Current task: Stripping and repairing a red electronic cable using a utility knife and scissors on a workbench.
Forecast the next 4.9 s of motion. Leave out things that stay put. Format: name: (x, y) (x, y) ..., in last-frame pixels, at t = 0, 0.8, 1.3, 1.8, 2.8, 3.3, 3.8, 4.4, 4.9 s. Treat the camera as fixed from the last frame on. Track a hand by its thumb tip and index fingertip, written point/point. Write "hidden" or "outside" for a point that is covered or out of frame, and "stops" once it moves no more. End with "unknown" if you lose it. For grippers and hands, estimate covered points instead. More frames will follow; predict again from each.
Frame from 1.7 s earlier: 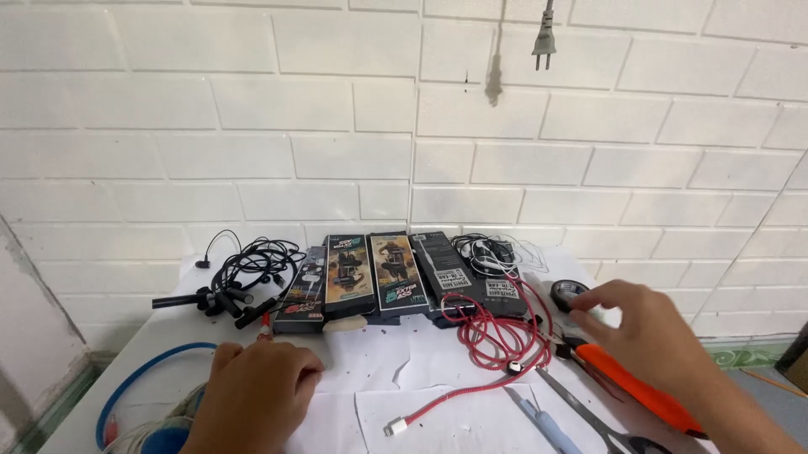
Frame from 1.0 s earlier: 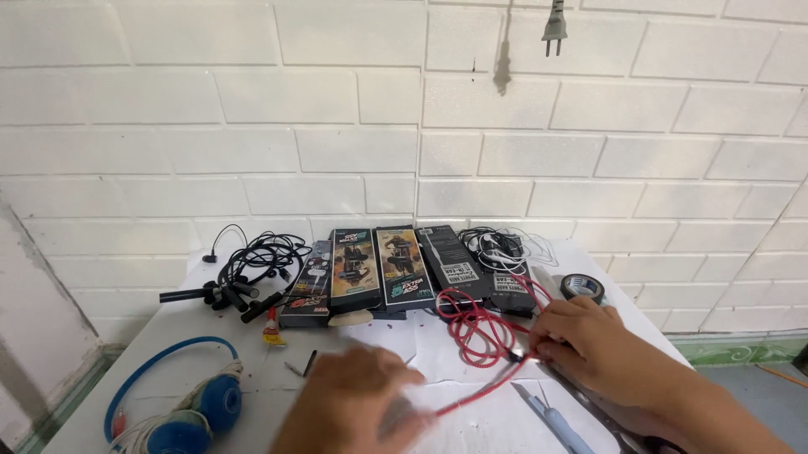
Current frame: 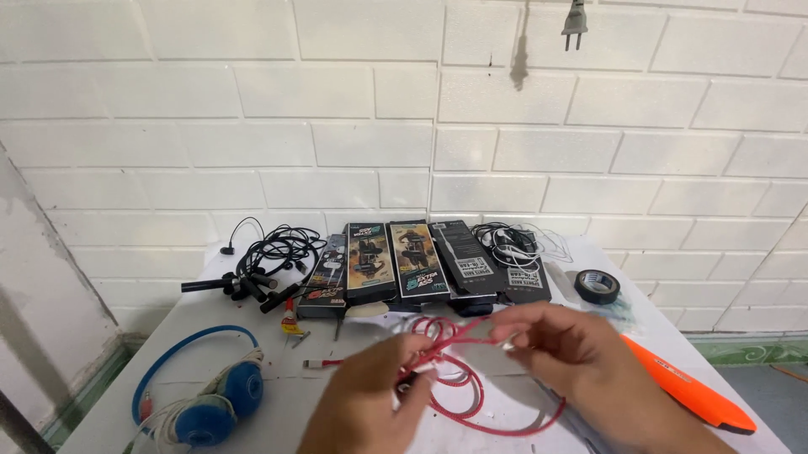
red earphone cable: (444, 363) (451, 377) (450, 381) (451, 372) (463, 371) (458, 346) (453, 345) (456, 340) (450, 358)
left hand: (437, 382)/(434, 356) (443, 386)/(439, 343) (440, 379)/(441, 345) (446, 364)/(444, 336) (417, 369)/(400, 324) (449, 376)/(438, 380) (449, 379)/(448, 373) (473, 406)/(463, 372) (445, 398)/(437, 401)
right hand: (517, 359)/(492, 322) (534, 420)/(496, 438) (474, 394)/(463, 390) (496, 363)/(498, 356) (690, 241)/(676, 216) (484, 399)/(481, 398) (492, 386)/(474, 381) (487, 405)/(474, 399) (501, 408)/(484, 407)

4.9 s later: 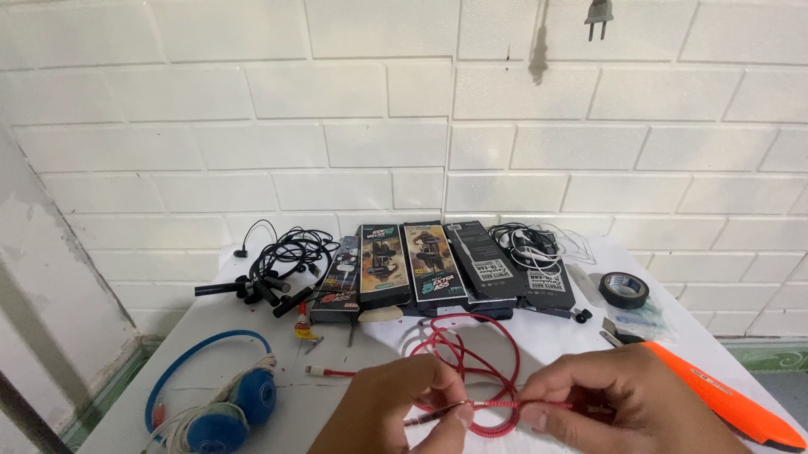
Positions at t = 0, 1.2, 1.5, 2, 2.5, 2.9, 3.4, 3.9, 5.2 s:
red earphone cable: (470, 366) (447, 358) (447, 355) (445, 359) (440, 360) (440, 359) (448, 364) (450, 352) (433, 346)
orange utility knife: (711, 388) (711, 388) (711, 388) (711, 388) (711, 388) (711, 388) (711, 388) (723, 397) (617, 426)
left hand: (466, 411)/(458, 413) (501, 415)/(501, 424) (502, 420)/(503, 417) (490, 420)/(481, 438) (484, 442)/(481, 435) (474, 443)/(476, 440) (474, 430)/(470, 428) (479, 423)/(484, 387) (483, 409)/(482, 364)
right hand: (526, 421)/(508, 419) (516, 430)/(503, 409) (519, 420)/(506, 401) (511, 431)/(493, 431) outside/(479, 449) (498, 453)/(491, 436) (611, 341)/(609, 328) (667, 362)/(652, 359) (525, 429)/(487, 359)

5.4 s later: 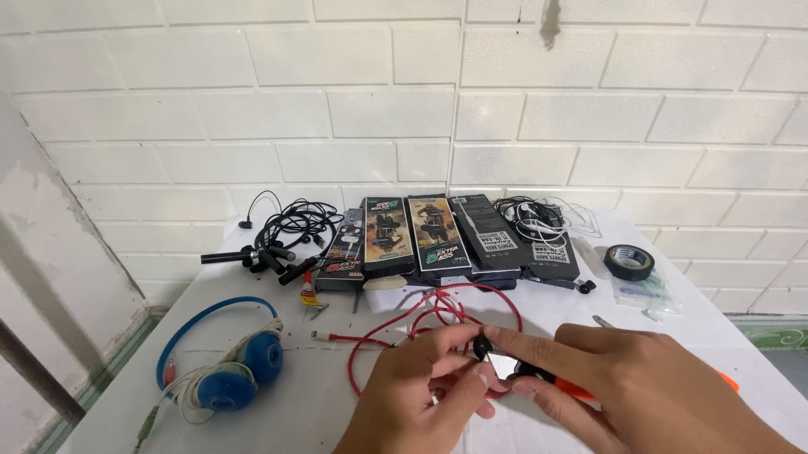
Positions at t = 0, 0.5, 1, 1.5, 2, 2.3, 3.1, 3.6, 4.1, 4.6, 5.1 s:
orange utility knife: (619, 383) (619, 385) (622, 384) (604, 368) (558, 391) (555, 399) (549, 419) (570, 422) (574, 424) (568, 427) (576, 439)
left hand: (485, 370)/(486, 334) (485, 375)/(492, 365) (488, 372)/(500, 358) (482, 388)/(503, 364) (476, 373)/(473, 411) (470, 371)/(466, 398) (474, 379)/(489, 386) (474, 387)/(488, 368) (470, 380)/(480, 399) (475, 386)/(483, 372) (472, 385)/(490, 392)
right hand: (526, 393)/(484, 327) (525, 393)/(479, 341) (530, 394)/(480, 337) (543, 369)/(505, 347) (497, 384)/(468, 352) (487, 375)/(455, 344) (499, 401)/(479, 360) (506, 408)/(485, 372) (503, 414)/(471, 372) (501, 413)/(481, 382) (503, 415)/(464, 377)

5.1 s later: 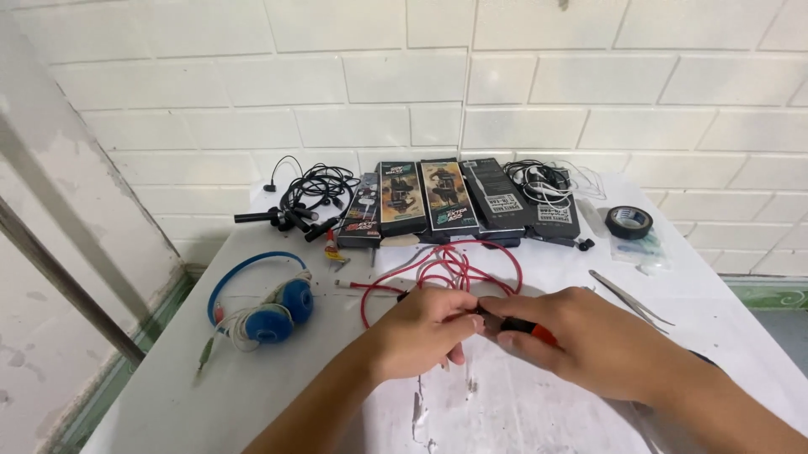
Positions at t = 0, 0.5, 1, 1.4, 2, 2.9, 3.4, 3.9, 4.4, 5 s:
orange utility knife: (544, 334) (665, 300) stops
metal tweezers: (629, 299) (629, 299) (629, 299) (629, 299) (600, 281) (498, 302) (491, 289) (490, 298) stops
left hand: (474, 317)/(490, 325) (483, 340)/(486, 330) (482, 327)/(499, 324) (484, 316)/(502, 311) (493, 328)/(491, 317) (468, 297)/(484, 296) (461, 296)/(485, 291) (476, 309)/(488, 323) (480, 305)/(474, 321) (474, 300)/(478, 316)
right hand: (498, 338)/(467, 310) (639, 242)/(623, 234) (600, 268)/(591, 258) (605, 272)/(635, 295) (613, 289)/(615, 307) (519, 327)/(506, 307) (498, 321)/(486, 297) (489, 324)/(500, 307) (489, 330)/(503, 326) (494, 323)/(499, 329)

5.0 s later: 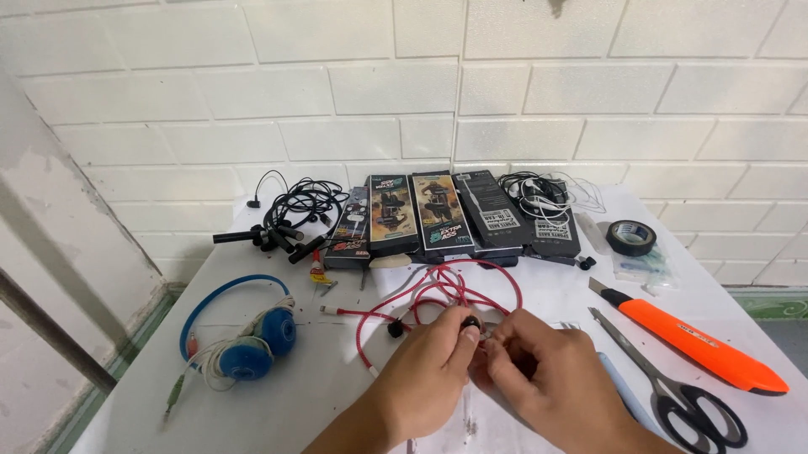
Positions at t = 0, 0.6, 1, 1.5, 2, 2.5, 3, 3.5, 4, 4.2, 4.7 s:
metal tweezers: (492, 334) (493, 324) (490, 320) (491, 321) (504, 330) (504, 323) (505, 316) (506, 309) (503, 321) stops
left hand: (472, 327)/(477, 344) (468, 320)/(478, 331) (463, 322)/(475, 332) (465, 315)/(476, 320) (482, 336)/(477, 350) (489, 336)/(478, 343) (496, 342)/(479, 341) (501, 337)/(502, 342) (481, 319)/(492, 328) stops
right hand: (494, 351)/(500, 358) (510, 322)/(487, 351) (506, 323)/(490, 349) (497, 333)/(478, 309) (499, 349)/(510, 353) (506, 339)/(513, 350) (504, 333)/(512, 346) (513, 311)/(517, 334) (497, 330)/(501, 335) (504, 330)/(506, 346) (501, 336)/(504, 340)

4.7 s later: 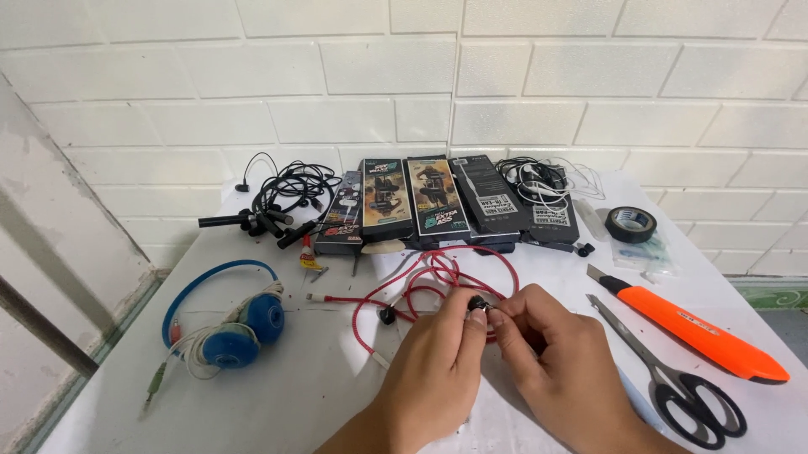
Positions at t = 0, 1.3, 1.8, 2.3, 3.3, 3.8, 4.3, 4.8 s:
metal tweezers: (495, 309) (493, 312) (490, 308) (493, 307) (494, 306) (495, 307) (498, 304) (512, 318)
left hand: (478, 310)/(488, 317) (480, 321)/(474, 333) (482, 307)/(481, 312) (485, 314)/(481, 312) (481, 307)/(490, 312) (484, 312)/(481, 314) (484, 311)/(479, 320) (483, 302)/(493, 321)
right hand: (495, 322)/(498, 327) (495, 323)/(494, 335) (488, 317)/(489, 332) (493, 314)/(497, 333) (494, 311)/(499, 329) (496, 310)/(498, 329) (499, 308)/(499, 326) (506, 295)/(520, 328)

